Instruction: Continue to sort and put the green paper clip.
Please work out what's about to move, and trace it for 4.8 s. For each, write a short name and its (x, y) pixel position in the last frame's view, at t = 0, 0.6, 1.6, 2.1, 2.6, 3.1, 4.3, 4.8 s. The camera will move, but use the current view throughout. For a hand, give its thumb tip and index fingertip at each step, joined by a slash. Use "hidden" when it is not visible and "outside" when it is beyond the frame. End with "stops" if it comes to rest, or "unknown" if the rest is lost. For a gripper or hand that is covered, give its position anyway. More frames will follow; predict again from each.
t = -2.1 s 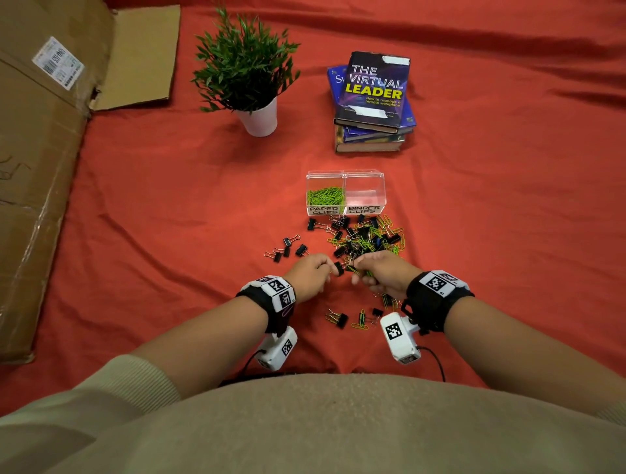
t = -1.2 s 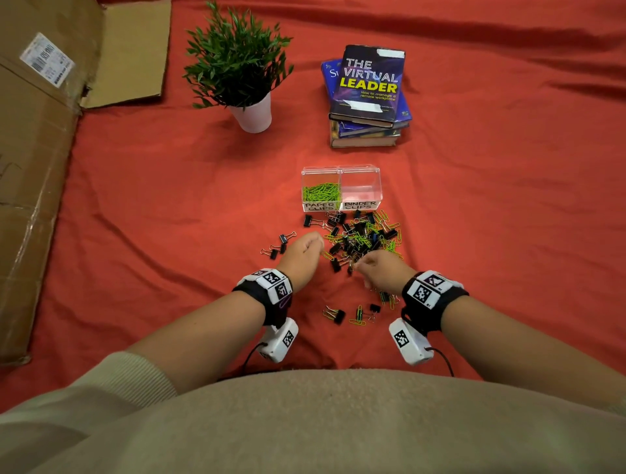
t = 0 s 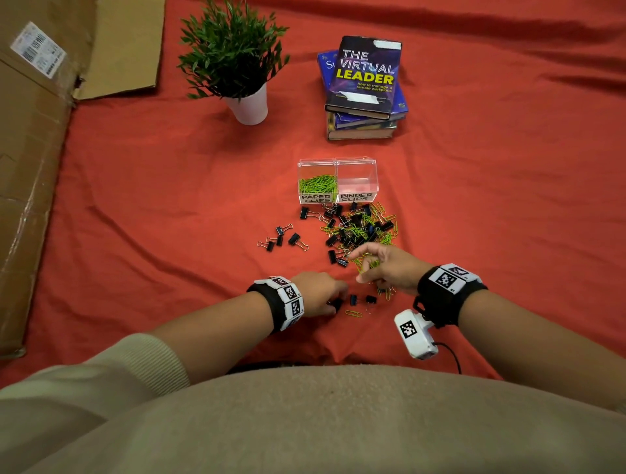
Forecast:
black binder clip: (336, 304) hidden (323, 268) (330, 270) stops
left hand: (336, 308)/(342, 293) (333, 299)/(333, 278) (310, 266)/(309, 267) (315, 266)/(319, 276) (322, 283)/(318, 276) (304, 248)/(305, 245) (334, 256)/(341, 246) (340, 242)/(344, 236)
right hand: (357, 283)/(350, 264) (353, 307)/(358, 303) (348, 286)/(351, 290) (340, 307)/(346, 307) (339, 216)/(346, 226) (315, 180)/(310, 181) (377, 248)/(374, 238) (361, 258)/(372, 247)

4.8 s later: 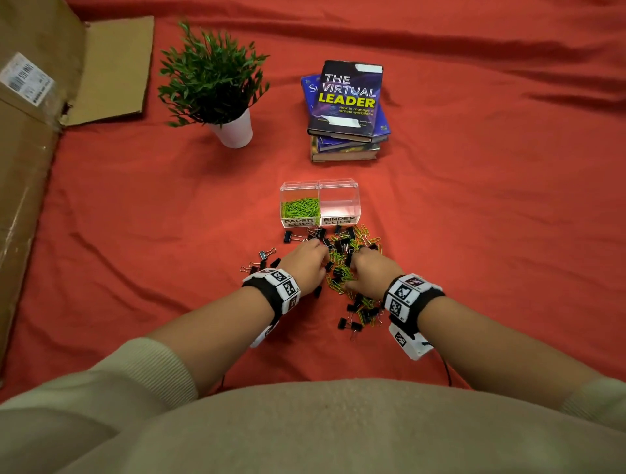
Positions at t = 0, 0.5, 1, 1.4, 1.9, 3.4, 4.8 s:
left hand: (322, 267)/(327, 260) (316, 263)/(312, 248) (314, 263)/(309, 251) (308, 259)/(308, 254) (295, 245)/(303, 252) (305, 258)/(305, 261) (315, 268)/(310, 270)
right hand: (344, 283)/(355, 272) (349, 275)/(354, 277) (355, 258)/(348, 259) (351, 265)/(344, 274) (338, 286)/(350, 287) (349, 285)/(350, 286) (345, 284)/(351, 278)

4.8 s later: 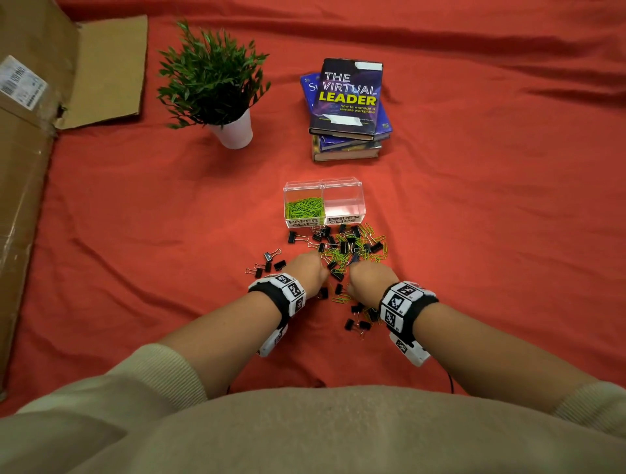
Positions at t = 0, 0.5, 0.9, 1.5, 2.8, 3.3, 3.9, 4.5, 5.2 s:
bunch of green paper clips: hidden hidden hidden (355, 253) (358, 262) hidden hidden (343, 239) (302, 205)
left hand: (321, 268)/(316, 270) (304, 257)/(319, 260) (318, 279)/(312, 272) (313, 265)/(310, 268) (325, 258)/(321, 263) (330, 287)/(327, 279) (322, 281)/(320, 273) (299, 206)/(306, 202) (300, 262)/(304, 253)
right hand: (351, 283)/(358, 277) (352, 269)/(354, 271) (344, 260)/(344, 266) (341, 263)/(347, 263) (361, 257)/(348, 251) (343, 285)/(347, 281) (341, 299)/(346, 297) (343, 242)/(344, 248) (317, 193)/(307, 193)

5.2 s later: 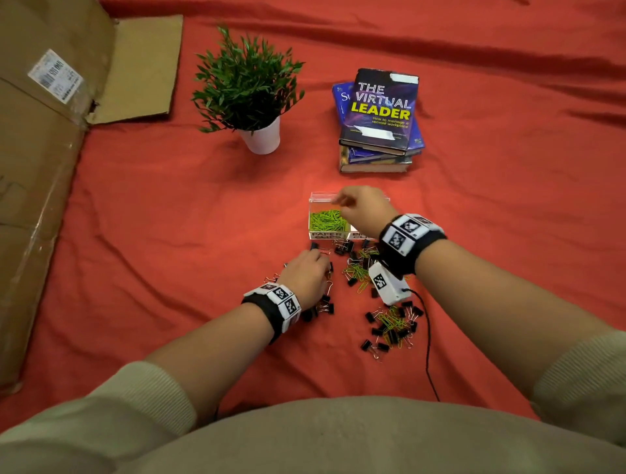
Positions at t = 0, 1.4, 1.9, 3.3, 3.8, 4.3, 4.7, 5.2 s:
bunch of green paper clips: hidden hidden (407, 263) (379, 277) (388, 262) (420, 277) (406, 267) (388, 253)
left hand: (321, 276)/(325, 267) (325, 279)/(326, 269) (352, 267)/(353, 275) (337, 281)/(340, 270) (342, 284)/(341, 269) (346, 261)/(359, 274) (372, 279)/(360, 263) (360, 278)/(353, 272)
right hand: (346, 208)/(335, 207) (364, 275)/(364, 277) (412, 266)/(396, 257) (377, 282)/(384, 282) (393, 267)/(381, 260) (409, 264)/(398, 269) (407, 297)/(405, 285) (402, 297)/(403, 290)

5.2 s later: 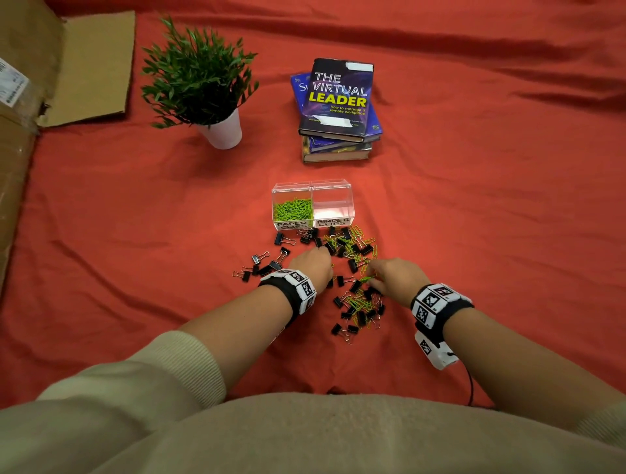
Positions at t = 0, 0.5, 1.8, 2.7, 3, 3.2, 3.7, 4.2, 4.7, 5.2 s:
bunch of green paper clips: (349, 237) (330, 225) hidden hidden hidden hidden hidden hidden hidden hidden
bunch of green paper clips: hidden hidden (352, 244) (346, 250) (355, 245) (361, 247) (332, 246) (337, 253) (375, 249) (378, 248)
left hand: (327, 265)/(321, 259) (318, 278)/(315, 263) (319, 252)/(328, 245) (316, 250)/(324, 245) (308, 247)/(315, 240) (312, 251)/(316, 244) (295, 241)/(306, 239) (321, 255)/(320, 247) (330, 264)/(326, 257) (332, 268)/(328, 264)
right hand: (368, 279)/(370, 272) (329, 227)/(335, 231) (356, 257)/(357, 257) (351, 255)/(350, 255) (356, 249)/(349, 245) (354, 236)/(351, 239) (331, 250)/(336, 238) (338, 257)/(340, 257) (376, 250)/(364, 247) (369, 255)/(381, 258)

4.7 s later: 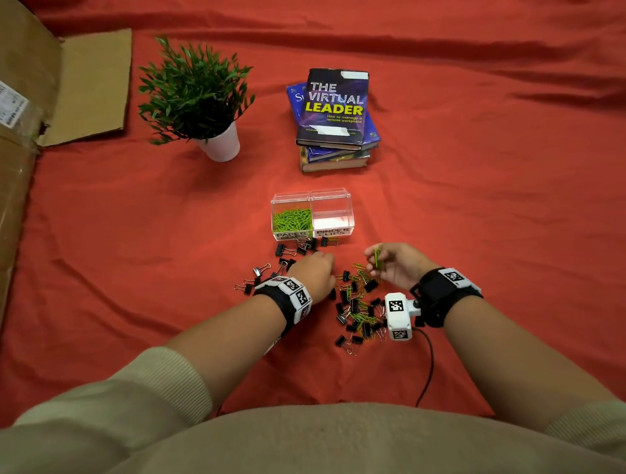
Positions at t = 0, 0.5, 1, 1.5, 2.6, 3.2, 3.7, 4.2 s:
bunch of green paper clips: (378, 258) (380, 256) (383, 255) (382, 268) (291, 218) hidden hidden hidden
left hand: (332, 274)/(329, 267) (335, 278)/(330, 274) (330, 256)/(344, 261) (351, 265)/(357, 259) (281, 240)/(288, 244) (308, 237)/(316, 231) (302, 274)/(313, 260) (337, 292)/(328, 279)
right hand: (378, 259)/(366, 256) (372, 264)/(384, 267) (381, 262)/(377, 262) (382, 271)/(391, 275) (302, 208)/(293, 206) (343, 267)/(338, 256) (349, 259)/(343, 261) (352, 262)/(351, 263)

